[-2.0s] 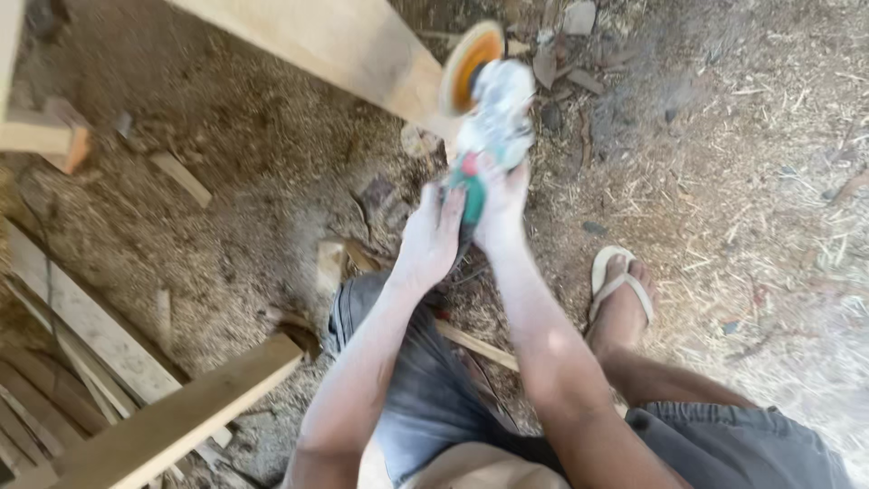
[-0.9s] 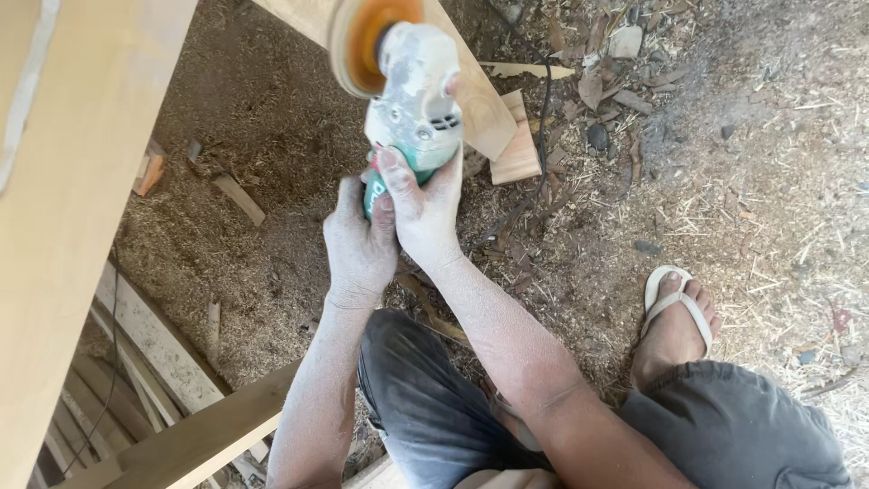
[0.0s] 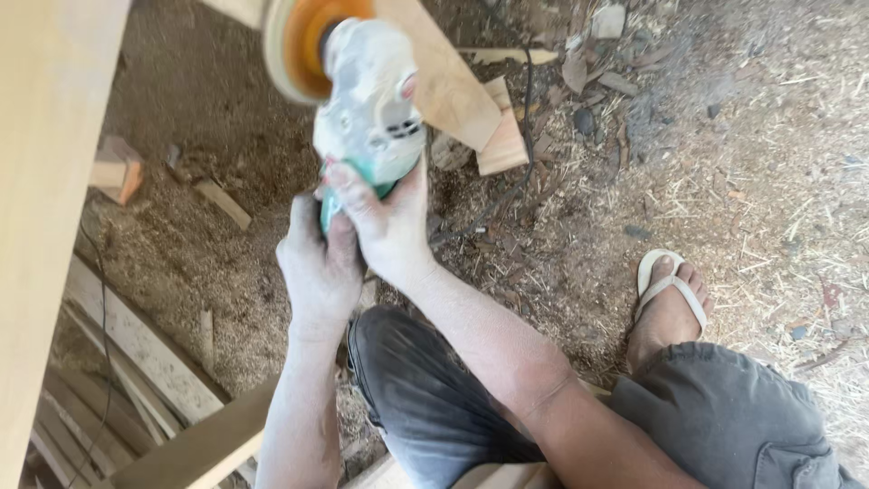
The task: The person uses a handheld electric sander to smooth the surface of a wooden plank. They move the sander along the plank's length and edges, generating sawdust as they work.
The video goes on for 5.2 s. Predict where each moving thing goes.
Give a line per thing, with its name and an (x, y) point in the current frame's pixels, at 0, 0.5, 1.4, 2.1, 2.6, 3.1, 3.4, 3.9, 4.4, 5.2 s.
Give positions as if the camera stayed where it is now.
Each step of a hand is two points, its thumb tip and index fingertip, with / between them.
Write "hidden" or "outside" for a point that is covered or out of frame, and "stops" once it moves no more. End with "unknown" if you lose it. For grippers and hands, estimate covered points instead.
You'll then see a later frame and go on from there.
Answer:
green angle grinder with orange sanding disc: (367, 129) (415, 137) (455, 140) (394, 103) (425, 130) (273, 76) (351, 88) (420, 115) (491, 170) (497, 157)
left hand: (343, 206)/(334, 200) (395, 203)/(373, 202) (440, 189)/(407, 196) (366, 166)/(363, 176) (409, 193)/(382, 192) (246, 195)/(273, 150) (326, 176)/(326, 176) (400, 182)/(376, 181) (476, 212)/(444, 208) (489, 190)/(460, 194)
right hand: (335, 171)/(384, 124) (394, 162)/(411, 140) (449, 150)/(438, 144) (364, 129)/(404, 96) (409, 151)/(418, 134) (234, 151)/(305, 58) (313, 137)/(373, 77) (402, 140)/(416, 124) (499, 177)/(478, 176) (504, 156)/(481, 164)

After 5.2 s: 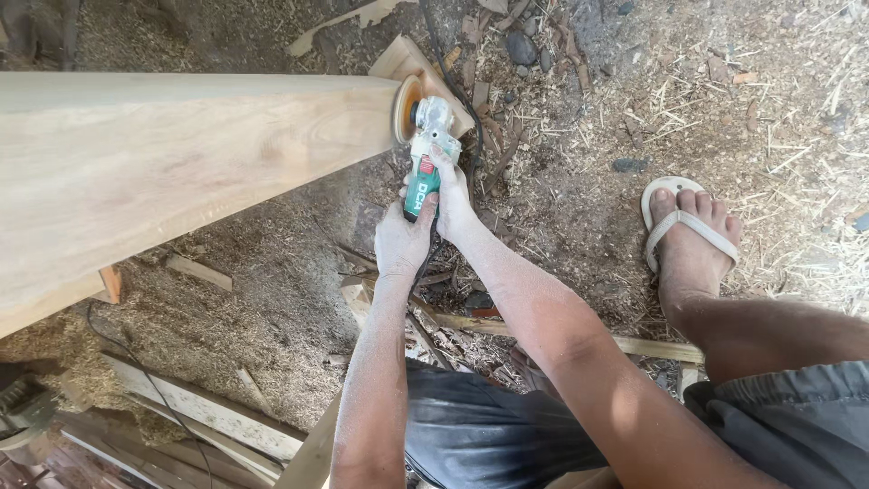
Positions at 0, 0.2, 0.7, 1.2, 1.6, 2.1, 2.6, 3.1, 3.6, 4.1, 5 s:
green angle grinder with orange sanding disc: (430, 149) (432, 146) (425, 139) (400, 158) (364, 183) (410, 153) (389, 173) (300, 229) (363, 200) (402, 176) (429, 174)
left hand: (435, 197)/(408, 206) (437, 190)/(411, 199) (428, 192)/(405, 201) (403, 219)/(384, 223) (373, 256)/(360, 241) (410, 217)/(393, 223) (393, 227)/(375, 232) (309, 320)/(320, 283) (367, 267)/(365, 258) (403, 229)/(386, 227) (428, 225)/(409, 239)
right hand: (438, 148)/(418, 162) (440, 142)/(422, 153) (433, 140)/(414, 154) (399, 164)/(388, 169) (356, 212)/(358, 191) (409, 164)/(399, 167) (382, 179)/(374, 173) (274, 279)/(302, 208) (347, 223)/(361, 196) (393, 183)/(388, 180) (434, 175)/(419, 188)

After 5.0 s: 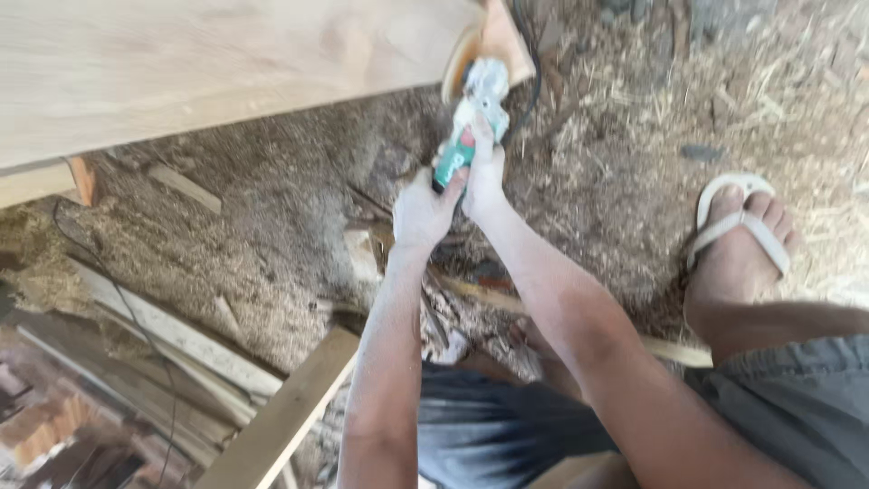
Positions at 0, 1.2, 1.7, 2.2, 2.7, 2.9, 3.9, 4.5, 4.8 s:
green angle grinder with orange sanding disc: (474, 120) (442, 134) (347, 188) (363, 176) (407, 142) (413, 146) (460, 146) (470, 128) (476, 124)
left hand: (463, 178)/(434, 190) (430, 199)/(407, 202) (340, 295)/(344, 254) (356, 280)/(358, 221) (397, 237)/(385, 223) (408, 229)/(393, 209) (450, 187)/(424, 161) (462, 178)/(438, 173) (469, 170)/(443, 171)
right hand: (481, 122)/(457, 134) (439, 138)/(420, 141) (312, 253)/(348, 169) (326, 229)/(366, 158) (382, 182)/(396, 147) (395, 176)/(406, 147) (453, 136)/(450, 124) (474, 129)/(457, 137) (483, 121)/(462, 134)

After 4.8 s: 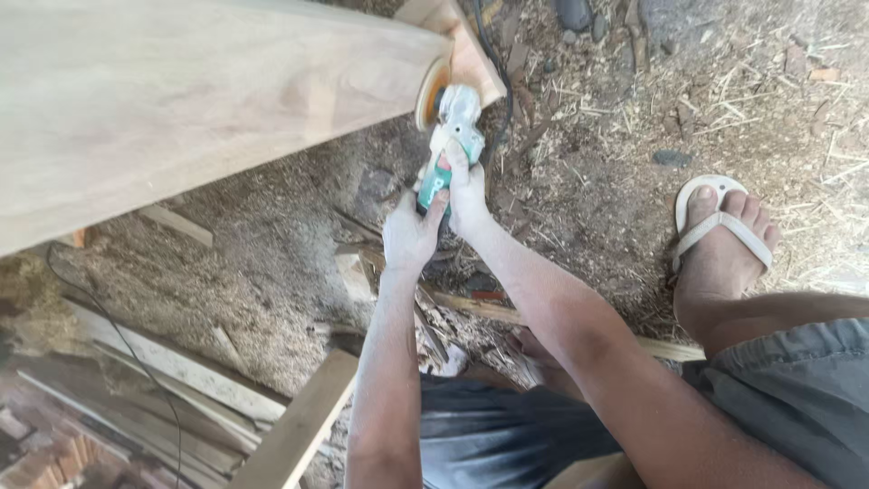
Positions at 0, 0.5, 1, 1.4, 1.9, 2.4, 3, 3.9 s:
green angle grinder with orange sanding disc: (451, 143) (452, 123) (446, 113) (413, 137) (390, 147) (450, 132) (356, 134) (421, 134)
left hand: (447, 188)/(423, 190) (450, 172)/(426, 182) (439, 180)/(413, 170) (404, 219)/(391, 210) (388, 232)/(381, 213) (439, 194)/(416, 203) (359, 243)/(365, 219) (411, 214)/(392, 214)
right hand: (457, 140)/(439, 152) (461, 117)/(438, 135) (443, 118)/(428, 127) (402, 161)/(395, 161) (369, 181)/(383, 144) (448, 135)/(431, 145) (331, 184)/(360, 128) (415, 156)/(403, 158)

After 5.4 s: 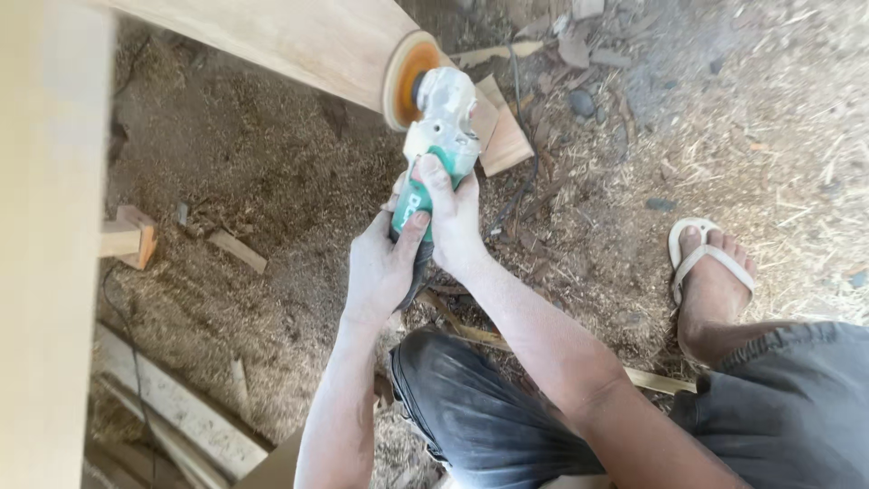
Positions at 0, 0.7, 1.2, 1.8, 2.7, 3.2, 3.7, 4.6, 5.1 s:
green angle grinder with orange sanding disc: (437, 147) (397, 139) (451, 151) (483, 143) (646, 154) (618, 165) (560, 173) (399, 148) (455, 153)
left hand: (423, 215)/(408, 219) (391, 216)/(379, 205) (440, 209)/(420, 209) (477, 181)/(455, 181) (447, 156)/(481, 111) (433, 176)/(463, 122) (364, 193)/(387, 122) (399, 221)/(383, 205) (448, 210)/(423, 219)
right hand: (428, 161)/(421, 156) (373, 151)/(375, 146) (448, 157)/(438, 166) (486, 140)/(473, 149) (683, 131)/(650, 137) (644, 143)/(618, 150) (574, 153)/(555, 157) (379, 185)/(397, 143) (444, 172)/(441, 159)

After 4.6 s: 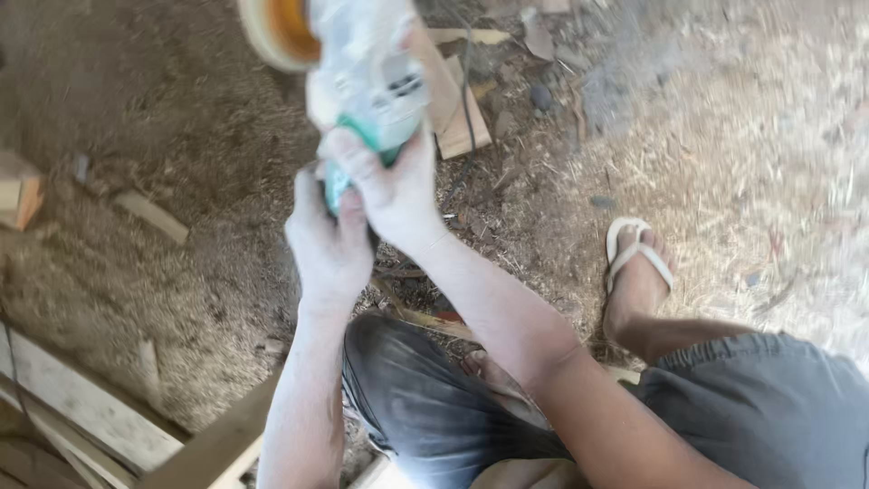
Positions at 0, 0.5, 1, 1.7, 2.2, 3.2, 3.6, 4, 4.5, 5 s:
green angle grinder with orange sanding disc: (364, 102) (419, 123) (440, 160) (568, 158) (496, 157) (446, 146) (428, 130) (446, 149) (513, 168) (506, 178)
left hand: (359, 185)/(339, 167) (408, 183)/(378, 191) (430, 196)/(400, 203) (395, 131)/(424, 85) (470, 180)/(463, 180) (439, 172)/(409, 181) (418, 167)/(395, 167) (434, 181)/(407, 181) (443, 251)/(451, 246) (443, 252)/(433, 241)
right hand: (340, 139)/(362, 97) (409, 140)/(404, 127) (439, 160)/(424, 165) (576, 138)/(571, 140) (493, 153)/(489, 141) (443, 144)/(431, 147) (416, 138)/(419, 129) (442, 147)/(435, 146) (535, 149)/(513, 161) (527, 159)/(502, 170)

